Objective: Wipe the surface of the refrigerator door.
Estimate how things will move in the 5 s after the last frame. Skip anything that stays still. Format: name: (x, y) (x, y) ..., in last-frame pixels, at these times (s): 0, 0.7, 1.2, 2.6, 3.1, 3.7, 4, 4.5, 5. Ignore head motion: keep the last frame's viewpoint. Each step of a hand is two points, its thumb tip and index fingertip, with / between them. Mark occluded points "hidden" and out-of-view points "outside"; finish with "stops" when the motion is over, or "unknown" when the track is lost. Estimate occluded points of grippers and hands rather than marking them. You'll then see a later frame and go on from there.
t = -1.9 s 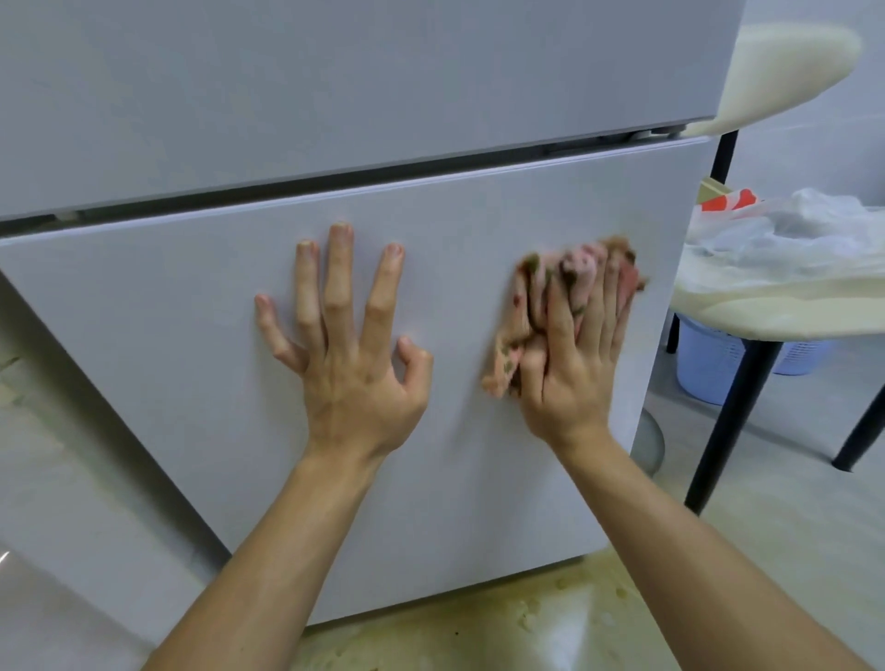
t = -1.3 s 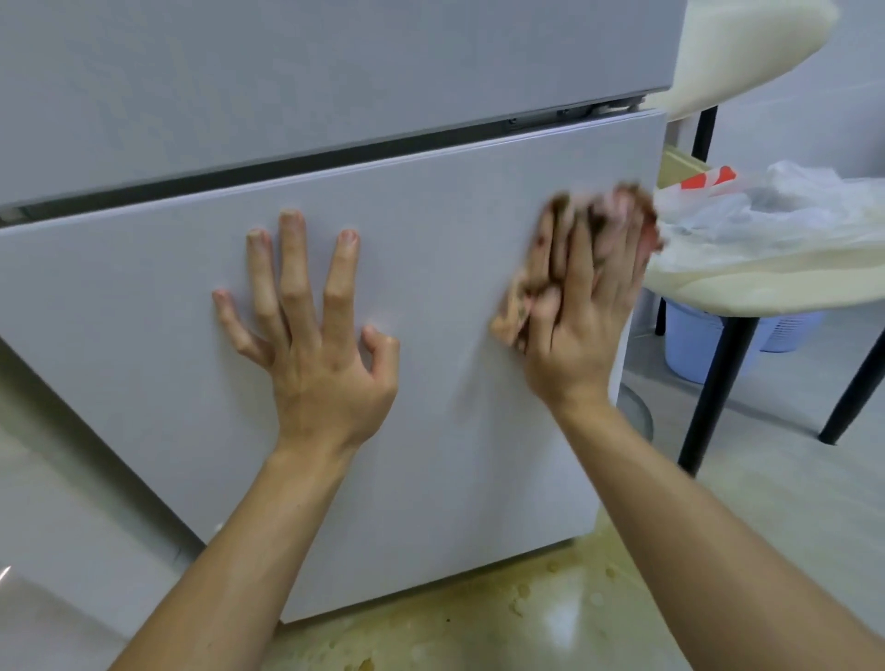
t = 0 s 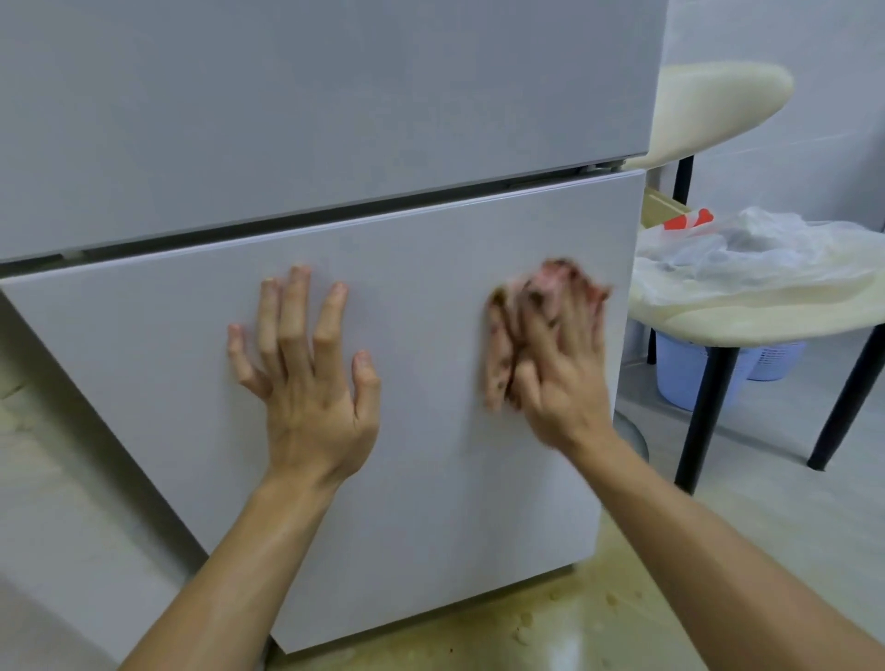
pink floral cleaning cloth: (539, 315) (580, 345) (377, 394) (596, 266) (597, 407) (594, 354) (496, 361) (399, 459) (405, 450)
left hand: (353, 350)/(328, 281) (359, 357)/(354, 283) (299, 365)/(269, 295) (355, 368)/(334, 287) (390, 370)/(360, 289) (410, 382)/(404, 298) (504, 393)/(498, 366) (397, 392)/(412, 395) (355, 409)/(372, 391)
right hand: (528, 348)/(529, 272) (560, 361)/(585, 303) (358, 410)/(333, 367) (591, 278)/(625, 231) (578, 402)/(631, 376) (577, 371)/(606, 320) (500, 374)/(516, 287) (442, 411)/(417, 382) (438, 381)/(434, 372)

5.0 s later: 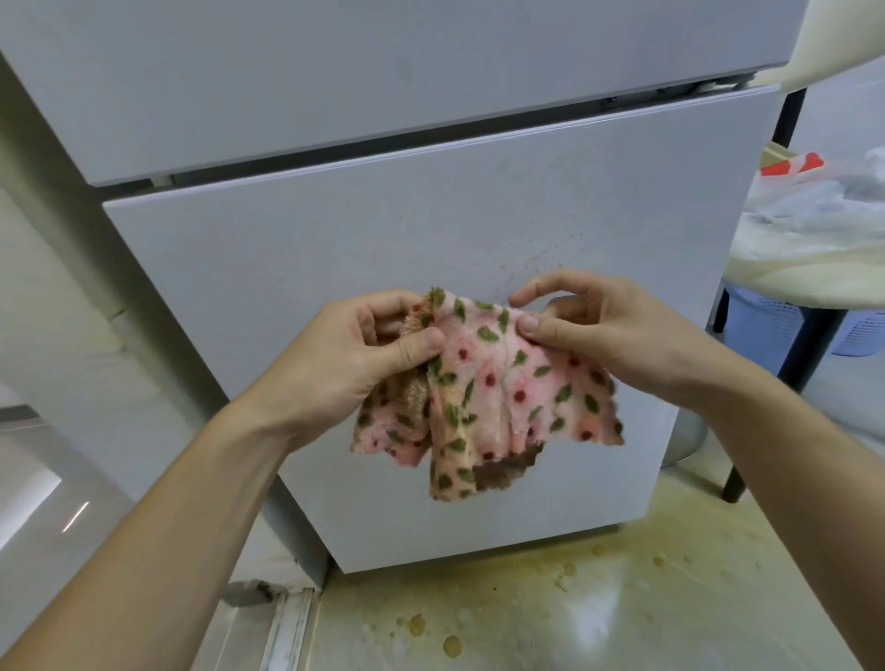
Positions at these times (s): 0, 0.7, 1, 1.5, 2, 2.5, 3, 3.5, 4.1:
pink floral cleaning cloth: (484, 390) (445, 391) (465, 385) (453, 402) (475, 442) (470, 392) (449, 428) (445, 456) (462, 438)
left hand: (438, 345)/(450, 330) (402, 276)/(385, 285) (401, 280)/(406, 329) (412, 283)/(466, 311) (449, 370)/(424, 345) (407, 328)/(371, 288) (419, 347)/(445, 336) (441, 361)/(464, 343) (430, 343)/(454, 318)
right hand: (522, 321)/(514, 315) (491, 348)/(467, 414) (488, 337)/(484, 380) (510, 353)/(450, 444) (513, 389)/(500, 396) (524, 351)/(521, 304) (495, 386)/(508, 399) (469, 425)/(453, 443) (525, 356)/(523, 458)

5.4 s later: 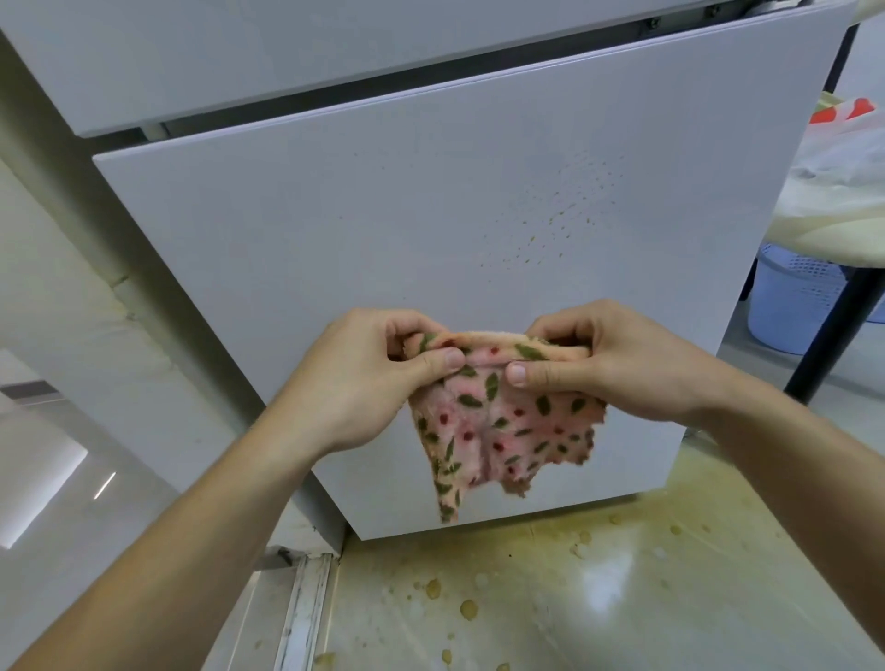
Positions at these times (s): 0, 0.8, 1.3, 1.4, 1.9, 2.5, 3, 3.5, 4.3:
pink floral cleaning cloth: (501, 408) (516, 264) (446, 172) (386, 138) (405, 347) (358, 403) (456, 210) (536, 352) (624, 349)
left hand: (462, 348)/(463, 354) (347, 264)/(362, 250) (309, 279)/(269, 224) (268, 268)/(217, 213) (227, 297)/(171, 226) (174, 308)/(114, 247) (311, 294)/(273, 219) (388, 286)/(375, 211) (465, 283)/(470, 199)
right hand: (506, 369)/(523, 384) (489, 265)/(518, 242) (378, 211)/(401, 118) (317, 160)/(329, 67) (371, 368)/(351, 319) (347, 426)/(297, 398) (416, 235)/(415, 160) (511, 366)/(481, 335) (588, 364)/(582, 315)

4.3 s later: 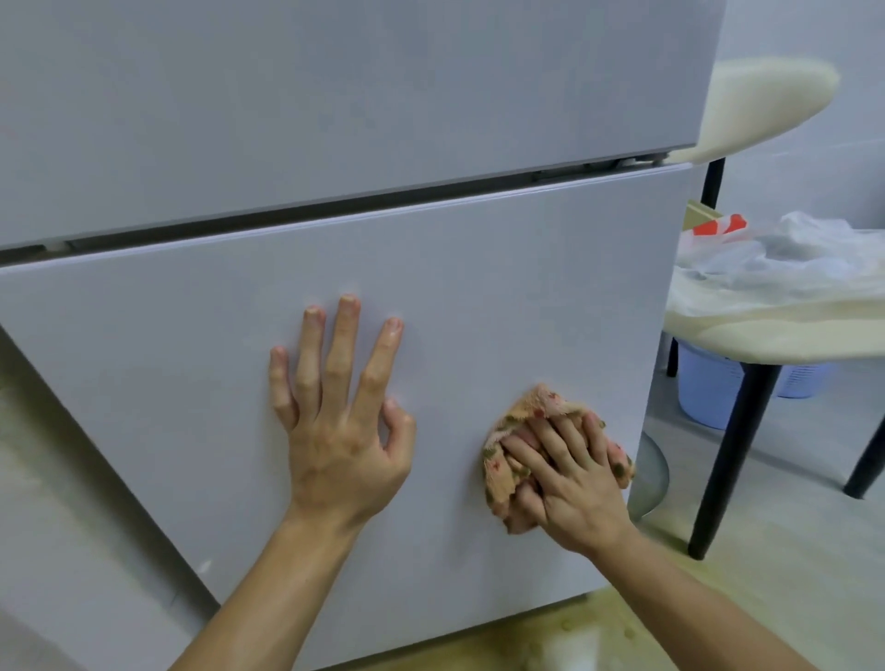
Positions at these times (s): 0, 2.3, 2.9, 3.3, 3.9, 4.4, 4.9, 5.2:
pink floral cleaning cloth: (546, 450) (518, 417) (414, 419) (412, 588) (282, 450) (358, 620) (286, 617) (389, 638)
left hand: (381, 390)/(380, 314) (387, 427)/(350, 374) (264, 481)/(242, 428) (223, 519)/(208, 454) (173, 522)/(155, 465) (147, 527)/(126, 469) (145, 532)/(127, 469) (180, 524)/(139, 472)
right hand: (515, 464)/(504, 417) (487, 437)/(507, 382) (391, 433)/(384, 384) (419, 611)/(356, 592) (273, 457)/(254, 428) (346, 656)/(304, 636) (258, 642)/(216, 625) (381, 665)/(342, 640)

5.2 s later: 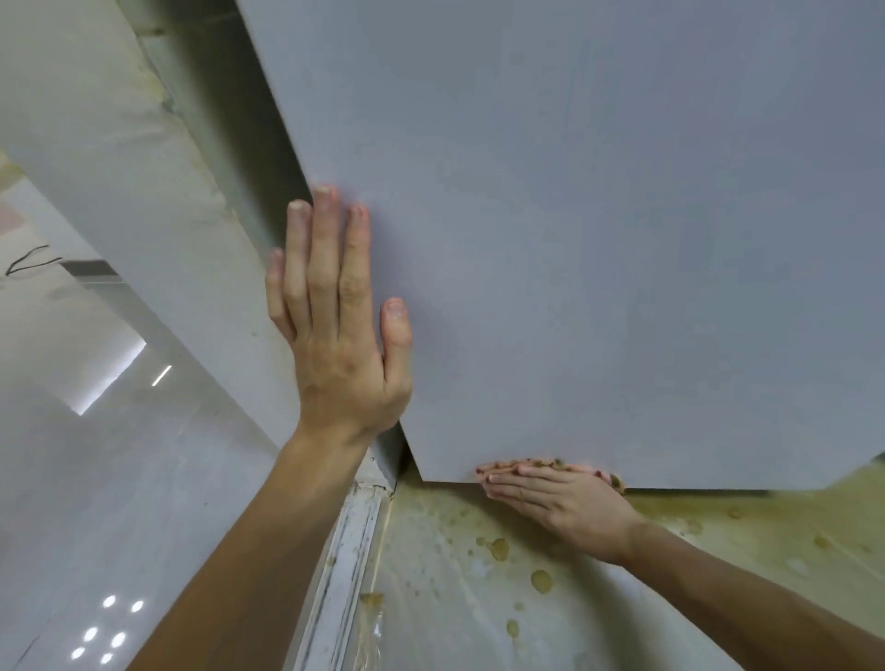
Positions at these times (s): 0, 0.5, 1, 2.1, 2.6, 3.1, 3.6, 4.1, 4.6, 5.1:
pink floral cleaning cloth: (546, 473) (600, 365) (697, 411) outside (791, 430) (762, 38) outside (523, 321) outside (449, 399)
left hand: (381, 289)/(338, 207) (501, 297)/(488, 212) (569, 319)/(546, 235) (632, 328)/(646, 227) (632, 328)/(649, 233) (529, 254)/(476, 145) (484, 230)/(455, 110) (442, 223)/(381, 117) (328, 259)/(318, 146) (271, 214)/(222, 119)
right hand: (535, 494)/(495, 462) (601, 383)/(560, 350) (701, 433)/(659, 400) outside (832, 439)/(767, 400) (725, 102)/outside outside (513, 334)/(476, 297) outside (438, 400)/(397, 375)

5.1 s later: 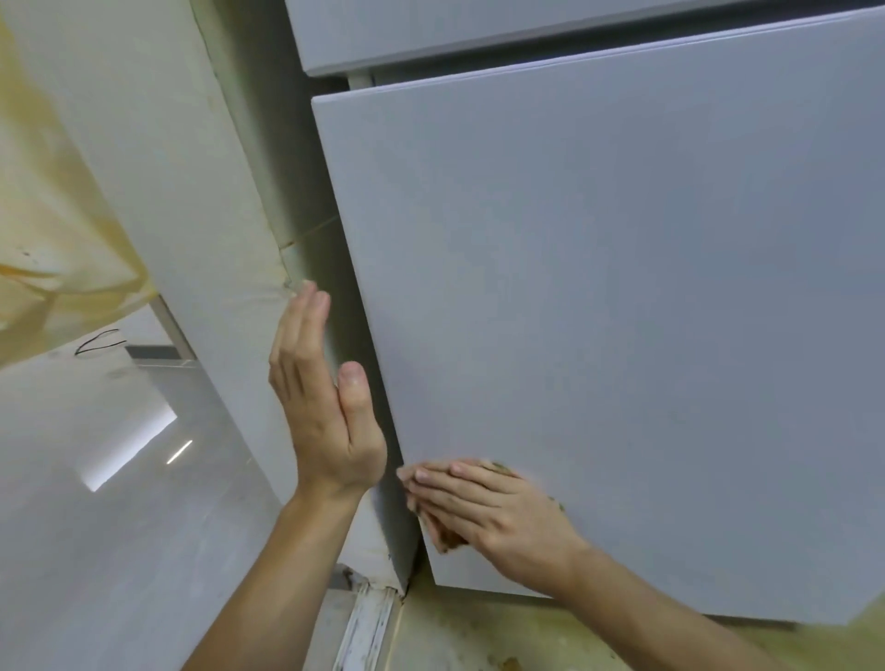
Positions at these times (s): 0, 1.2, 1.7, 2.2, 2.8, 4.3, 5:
pink floral cleaning cloth: (463, 501) (779, 385) (814, 413) outside outside (629, 530) hidden
left hand: (345, 356)/(321, 294) (580, 375)/(563, 299) (624, 371)/(655, 282) (705, 407)/(764, 323) (701, 404)/(759, 322) (613, 518)/(606, 544) unknown
right hand: (454, 501)/(419, 475) (799, 387)/(775, 341) (815, 436)/(797, 392) outside (866, 507)/outside (655, 496)/(616, 513) unknown

